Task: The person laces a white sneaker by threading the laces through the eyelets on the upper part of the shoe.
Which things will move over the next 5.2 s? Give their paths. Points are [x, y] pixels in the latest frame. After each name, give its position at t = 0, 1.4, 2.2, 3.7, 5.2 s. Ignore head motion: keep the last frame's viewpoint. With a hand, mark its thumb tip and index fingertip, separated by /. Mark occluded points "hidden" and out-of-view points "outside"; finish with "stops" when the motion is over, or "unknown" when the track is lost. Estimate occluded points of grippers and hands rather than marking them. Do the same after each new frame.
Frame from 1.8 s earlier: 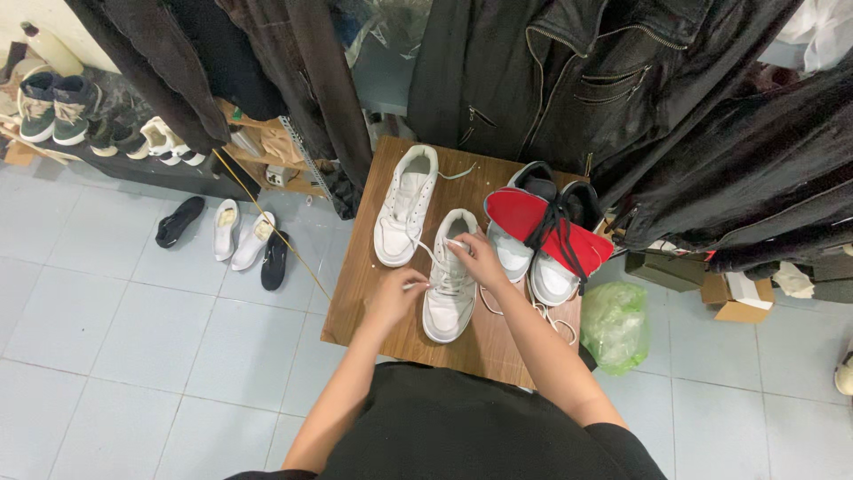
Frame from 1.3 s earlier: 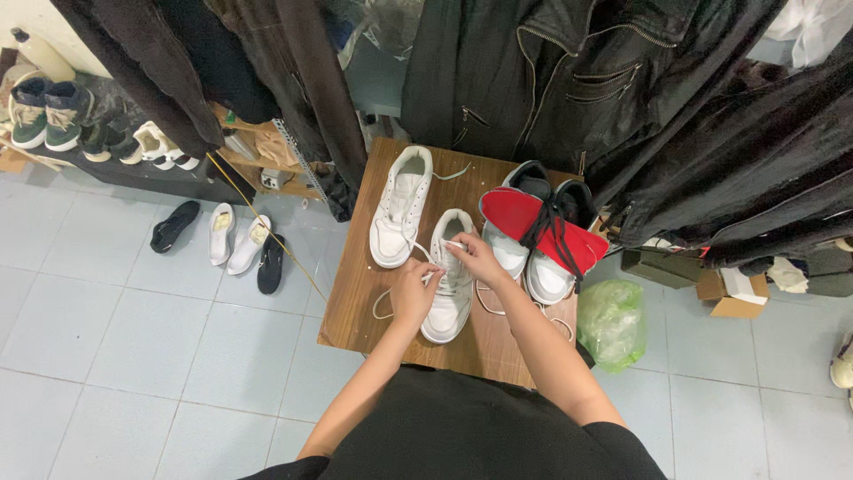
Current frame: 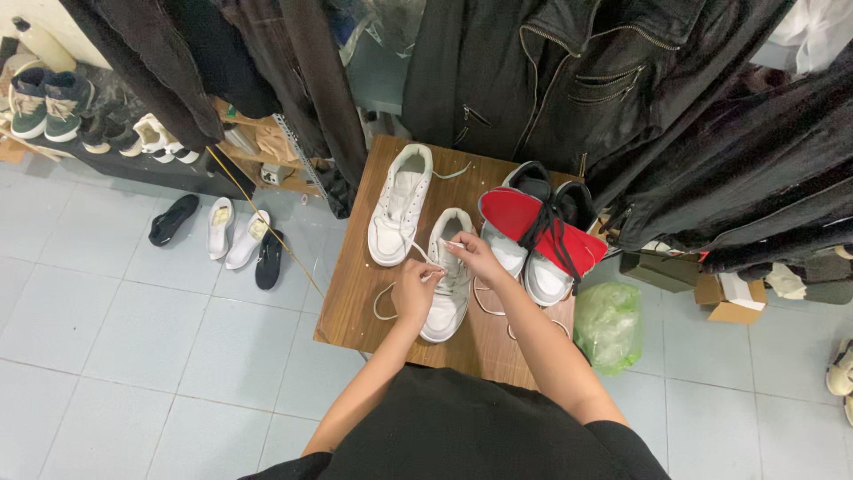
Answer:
white shoelace: [445, 277] [442, 280] [449, 285] [512, 273] [448, 275]
left hand: [443, 274]/[439, 274] [440, 276]/[439, 275] [444, 281]/[443, 279] [432, 275]/[424, 257] [424, 270]/[421, 268]
right hand: [448, 246]/[449, 251] [443, 248]/[446, 250] [460, 287]/[466, 282] [680, 248]/[725, 247] [464, 271]/[470, 283]

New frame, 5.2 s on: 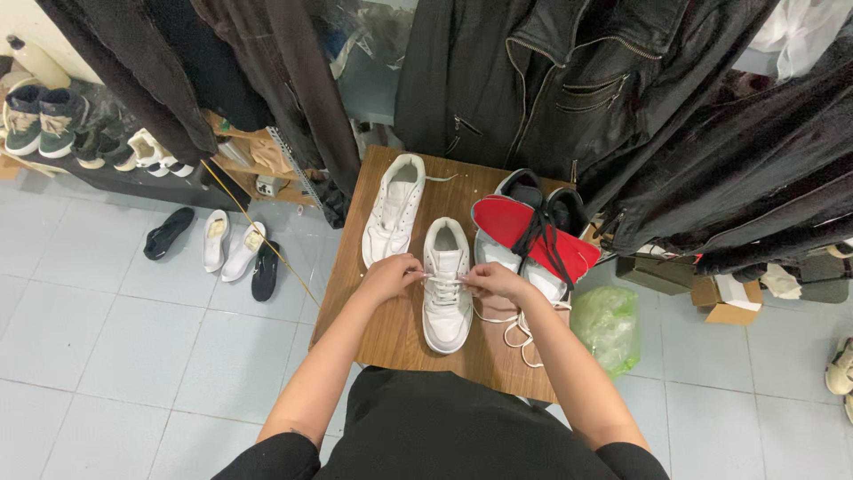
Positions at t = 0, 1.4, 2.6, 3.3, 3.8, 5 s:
white shoelace: [446, 281] [436, 281] [453, 283] [429, 299] [433, 292] [445, 295]
left hand: [423, 276]/[419, 274] [437, 265]/[431, 248] [426, 272]/[426, 286] [379, 318]/[376, 328] [403, 293]/[402, 285] [448, 283]/[446, 281]
right hand: [462, 277]/[468, 289] [450, 276]/[465, 276] [508, 295]/[513, 303] [473, 286]/[469, 284] [470, 281]/[464, 280] [456, 277]/[453, 269]

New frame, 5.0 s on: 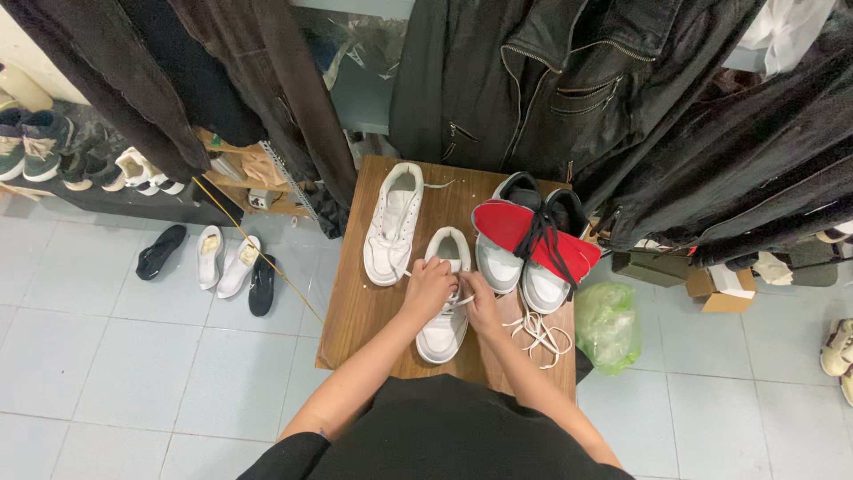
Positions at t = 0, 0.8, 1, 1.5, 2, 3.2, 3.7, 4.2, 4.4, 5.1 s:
white shoelace: [453, 301] [394, 268] [385, 266] [403, 263] [473, 292] [390, 263] [399, 270] [390, 295] [380, 306] [416, 298]
left hand: [455, 289]/[453, 287] [251, 236]/[243, 243] [220, 224]/[212, 238] [284, 235]/[274, 233] [419, 301]/[419, 278] [305, 192]/[305, 177] [333, 227]/[335, 212] [401, 274]/[404, 269] [407, 276]/[412, 274] [415, 280]/[404, 271]
right hand: [463, 283]/[459, 275] [464, 289]/[454, 274] [461, 297]/[454, 277] [464, 267]/[462, 267] [563, 327]/[564, 318] [438, 311]/[448, 290] [456, 308]/[456, 316] [385, 361]/[381, 347] [403, 333]/[401, 318] [441, 294]/[436, 285]

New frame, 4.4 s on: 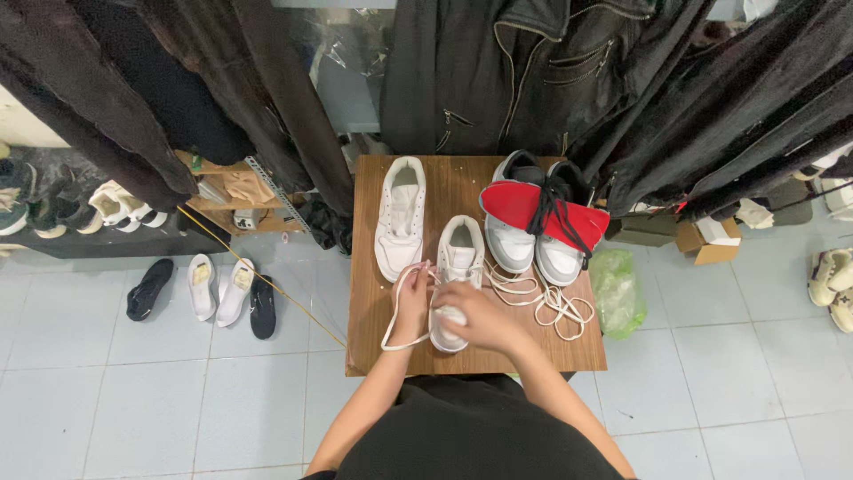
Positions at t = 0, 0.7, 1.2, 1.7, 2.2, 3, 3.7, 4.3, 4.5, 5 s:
white shoelace: [407, 300] [437, 288] [438, 288] [439, 290] [437, 290] [529, 274] [474, 279] [467, 280] [464, 287] [461, 289]
left hand: [425, 267]/[429, 265] [432, 271]/[419, 264] [434, 270]/[423, 260] [435, 273]/[431, 266] [446, 269]/[445, 258] [440, 289]/[446, 263] [459, 258]/[457, 254] [457, 257]/[457, 254] [461, 262]/[460, 248] [457, 265]/[460, 262]
right hand: [438, 322]/[433, 308] [463, 280]/[456, 271] [453, 275]/[453, 267] [450, 276]/[450, 267] [460, 273]/[463, 270] [739, 296]/[731, 284] [489, 296]/[493, 278] [480, 282]/[485, 277] [471, 304]/[474, 300] [472, 311]/[470, 318]

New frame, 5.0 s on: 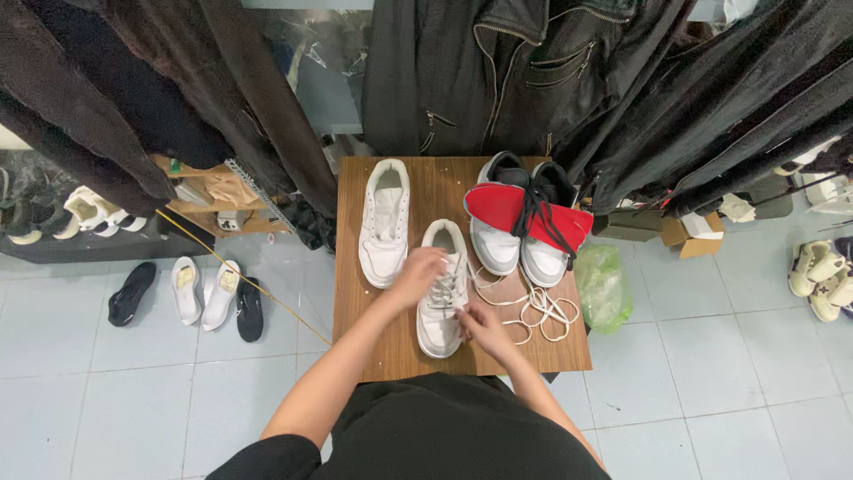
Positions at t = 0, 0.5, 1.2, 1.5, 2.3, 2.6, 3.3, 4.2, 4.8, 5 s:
white shoelace: [448, 291] [425, 266] [459, 286] [463, 286] [455, 304] [452, 306] [438, 295] [454, 291] [449, 290] [439, 274]
left hand: [444, 267]/[446, 264] [306, 226]/[318, 226] [438, 285]/[450, 278] [446, 291]/[448, 283] [438, 312]/[441, 317] [412, 324]/[412, 329] [382, 319]/[383, 331] [455, 274]/[457, 268] [437, 263]/[439, 261] [387, 239]/[391, 237]
right hand: [460, 313]/[458, 319] [507, 292]/[501, 301] [505, 301]/[501, 296] [512, 299]/[513, 292] [505, 292]/[506, 281] [506, 286]/[509, 278] [480, 269]/[484, 266] [469, 266]/[476, 256] [468, 266]/[464, 259] [471, 269]/[464, 259]

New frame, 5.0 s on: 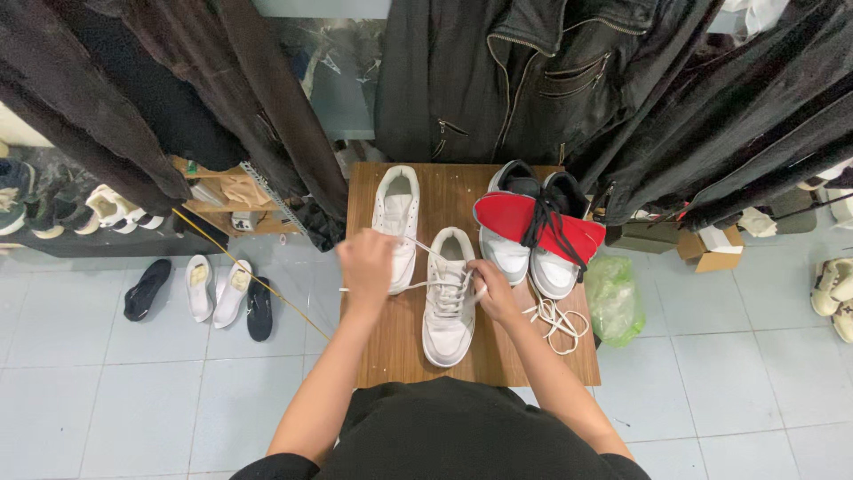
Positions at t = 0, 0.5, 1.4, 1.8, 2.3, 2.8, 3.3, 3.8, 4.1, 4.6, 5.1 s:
white shoelace: [444, 281] [421, 263] [463, 281] [446, 280] [430, 271] [410, 266] [434, 280] [412, 297] [408, 299] [422, 297] [439, 293]
left hand: [393, 245]/[398, 243] [302, 240]/[297, 247] [424, 290]/[419, 263] [391, 270]/[390, 264] [353, 236]/[354, 220] [325, 238]/[326, 222] [384, 256]/[384, 246] [422, 274]/[423, 264] [427, 274]/[424, 270] [430, 276]/[426, 273] [432, 278]/[430, 275]
right hand: [477, 277]/[470, 267] [469, 283]/[465, 265] [586, 275]/[576, 291] [528, 339]/[531, 342] [470, 310]/[467, 284] [455, 288]/[461, 287] [478, 309]/[476, 315] [409, 369]/[399, 345] [398, 363]/[389, 340] [428, 324]/[426, 311] [448, 279]/[444, 270]

